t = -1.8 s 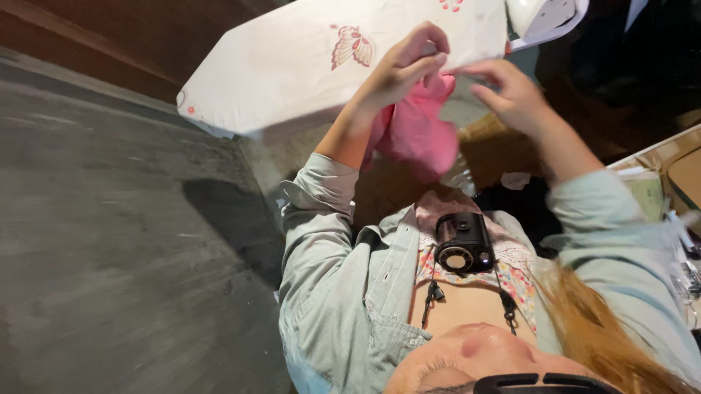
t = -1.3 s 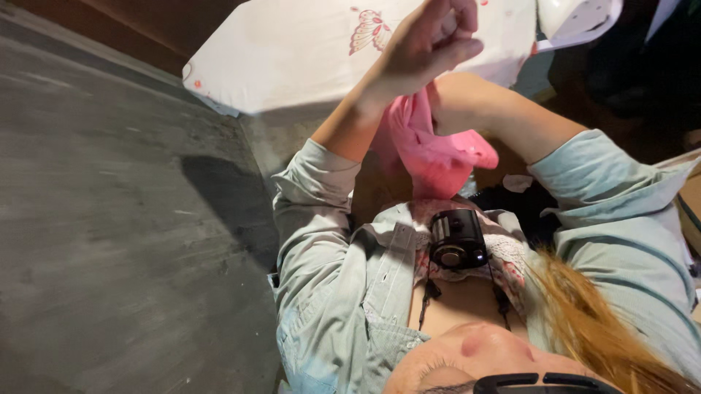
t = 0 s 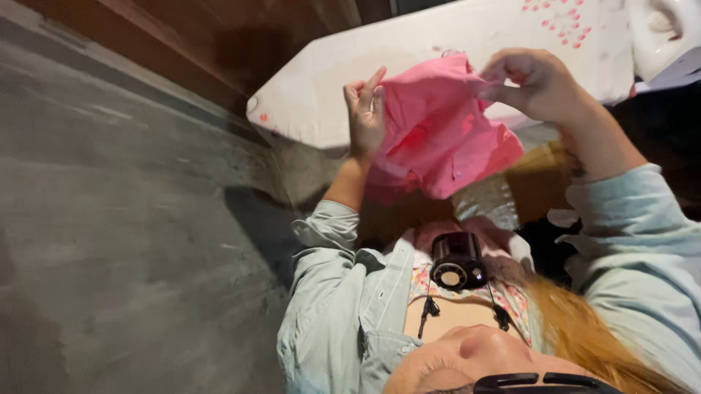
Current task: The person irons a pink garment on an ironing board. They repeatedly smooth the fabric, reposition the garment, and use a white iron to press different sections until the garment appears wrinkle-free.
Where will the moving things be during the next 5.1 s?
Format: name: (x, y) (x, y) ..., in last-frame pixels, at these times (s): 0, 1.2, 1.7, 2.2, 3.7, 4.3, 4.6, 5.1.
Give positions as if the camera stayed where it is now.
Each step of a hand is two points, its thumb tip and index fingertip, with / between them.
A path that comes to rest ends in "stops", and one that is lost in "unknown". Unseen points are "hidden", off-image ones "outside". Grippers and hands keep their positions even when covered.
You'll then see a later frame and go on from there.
pink shirt: (440, 126) (423, 182) (391, 147) (366, 151) (419, 134) (434, 95) (433, 88) (427, 99)
left hand: (383, 92)/(382, 78) (394, 160)/(388, 117) (328, 127)/(318, 124) (313, 122)/(300, 116) (350, 99)/(362, 83) (412, 54)/(393, 53) (403, 51)/(393, 54) (406, 55)/(400, 59)
right hand: (485, 94)/(490, 84) (396, 151)/(387, 153) (402, 99)/(400, 93) (392, 104)/(392, 86) (503, 113)/(493, 103) (499, 97)/(502, 80) (493, 97)/(507, 66) (454, 87)/(444, 64)

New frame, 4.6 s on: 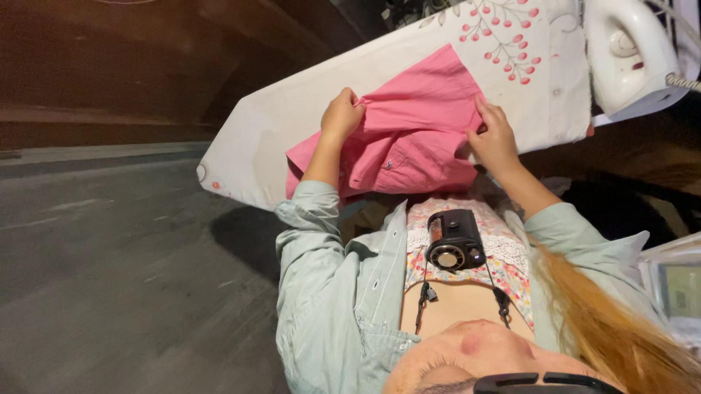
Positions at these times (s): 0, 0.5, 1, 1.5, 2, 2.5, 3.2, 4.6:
pink shirt: (403, 134) (400, 145) (399, 153) (394, 158) (395, 151) (387, 149) (403, 153) (408, 153)
white iron: (631, 55) (631, 55) (631, 55) (631, 55) (631, 55) (622, 69) (558, 132) (485, 127)
left hand: (364, 101)/(353, 105) (368, 103)/(363, 107) (426, 117)/(423, 95) (462, 162)/(456, 109) (453, 141)/(431, 98) (475, 129)/(463, 90) (360, 123)/(352, 127) (356, 130)/(355, 135)
right hand: (468, 131)/(477, 98) (426, 129)/(410, 107) (444, 99)/(437, 66) (477, 140)/(488, 130) (474, 136)/(484, 132) (585, 74)/(610, 57) (543, 119)/(583, 104) (483, 131)/(516, 117)

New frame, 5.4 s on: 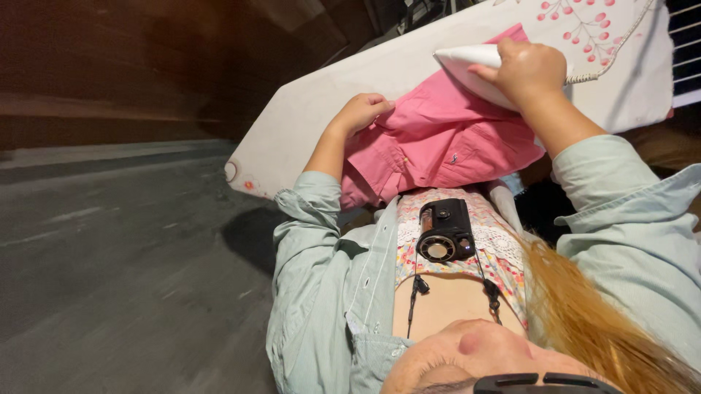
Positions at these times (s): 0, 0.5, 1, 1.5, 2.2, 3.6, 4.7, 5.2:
pink shirt: (438, 129) (448, 129) (450, 125) (453, 121) (441, 125) (456, 127) (446, 119) (451, 113)
white iron: (498, 74) (532, 47) (555, 62) (576, 87) (496, 81) (592, 94) (534, 59) (584, 53)
right hand: (474, 71)/(506, 58) (516, 32)/(557, 20) (545, 64)/(584, 46) (565, 98)/(605, 79) (471, 90)/(507, 73) (583, 84)/(621, 71) (530, 66)/(570, 57) (582, 50)/(625, 40)

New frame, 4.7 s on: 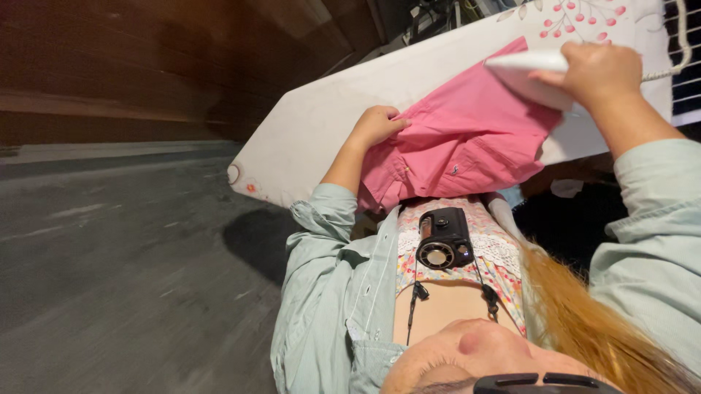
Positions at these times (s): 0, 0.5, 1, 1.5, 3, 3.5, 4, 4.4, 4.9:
pink shirt: (455, 134) (459, 128) (455, 134) (459, 128) (177, 222) (338, 168) (341, 172) (356, 154) (365, 147)
white iron: (542, 77) (591, 71) (528, 78) (558, 57) (592, 126) (554, 134) (499, 140) (539, 88) (566, 82)
left hand: (409, 122)/(397, 129) (408, 121)/(398, 126) (409, 120)/(399, 126) (410, 117)/(401, 123) (32, 216)/(32, 212) (449, 189)/(456, 178) (410, 154)/(407, 153) (372, 104)/(370, 106) (377, 100)/(380, 97)
right hand: (537, 83)/(577, 75) (588, 68)/(631, 59) (517, 66)/(557, 61) (550, 31)/(595, 25) (591, 93)/(631, 86) (552, 111)/(592, 102) (490, 126)/(527, 113) (531, 67)/(571, 54) (486, 117)/(506, 99)

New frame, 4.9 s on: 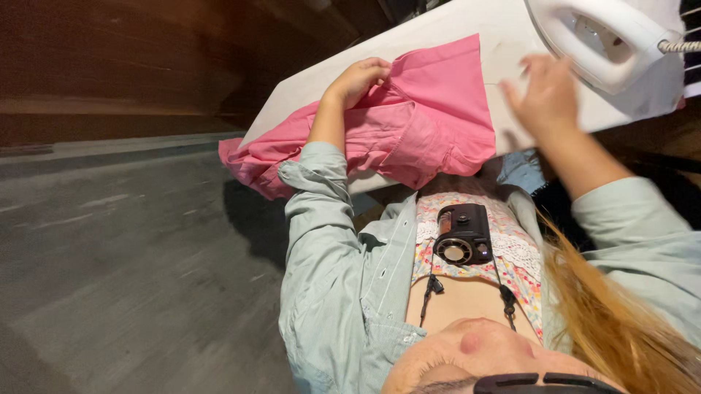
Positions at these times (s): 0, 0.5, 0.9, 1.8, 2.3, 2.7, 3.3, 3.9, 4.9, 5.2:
pink shirt: (378, 123) (375, 126) (375, 126) (374, 126) (374, 128) (373, 130) (379, 131) (381, 135) (388, 134) (382, 131)
white iron: (597, 38) (597, 38) (597, 38) (597, 38) (597, 38) (584, 51) (569, 65) (520, 118) (577, 120) (546, 125)
left hand: (390, 72)/(393, 70) (390, 72)/(382, 75) (391, 73)/(382, 79) (395, 66)/(385, 76) (402, 64)/(392, 64) (429, 88)/(423, 82) (401, 83)/(393, 85) (410, 85)/(404, 85) stops
right hand: (506, 87)/(528, 66) (488, 104)/(497, 106) (469, 55)/(490, 49) (431, 113)/(431, 74) (438, 104)/(452, 55) unknown

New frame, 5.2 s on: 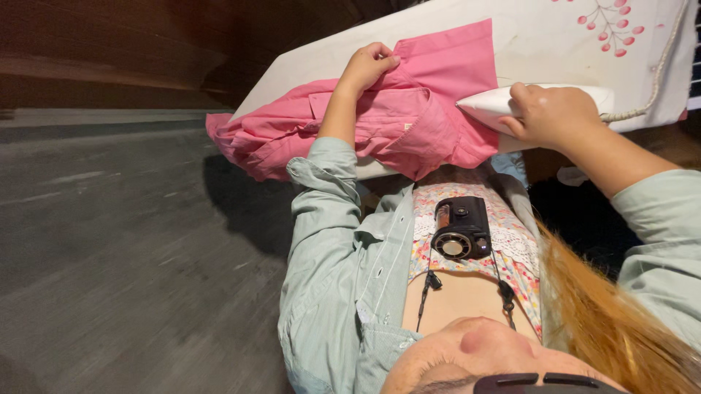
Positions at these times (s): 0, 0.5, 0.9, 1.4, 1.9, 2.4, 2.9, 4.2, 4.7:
pink shirt: (367, 112) (361, 113) (359, 114) (361, 115) (370, 111) (370, 111) (370, 111) (370, 111) (349, 115)
white iron: (531, 109) (481, 89) (461, 69) (460, 68) (451, 43) (467, 9) (513, 10) (641, 21) outside
left hand: (397, 59)/(392, 60) (394, 48)/(390, 52) (393, 63)/(389, 62) (390, 63)/(387, 66) (374, 40)/(364, 32) (366, 41)/(343, 21) (367, 41)/(345, 21) (365, 53)/(335, 20) (344, 104)/(314, 89)
right hand: (503, 121)/(525, 100) (454, 92)/(476, 73) (431, 70)/(454, 53) (430, 67)/(455, 52) (423, 30)/(452, 12) outside outside outside outside

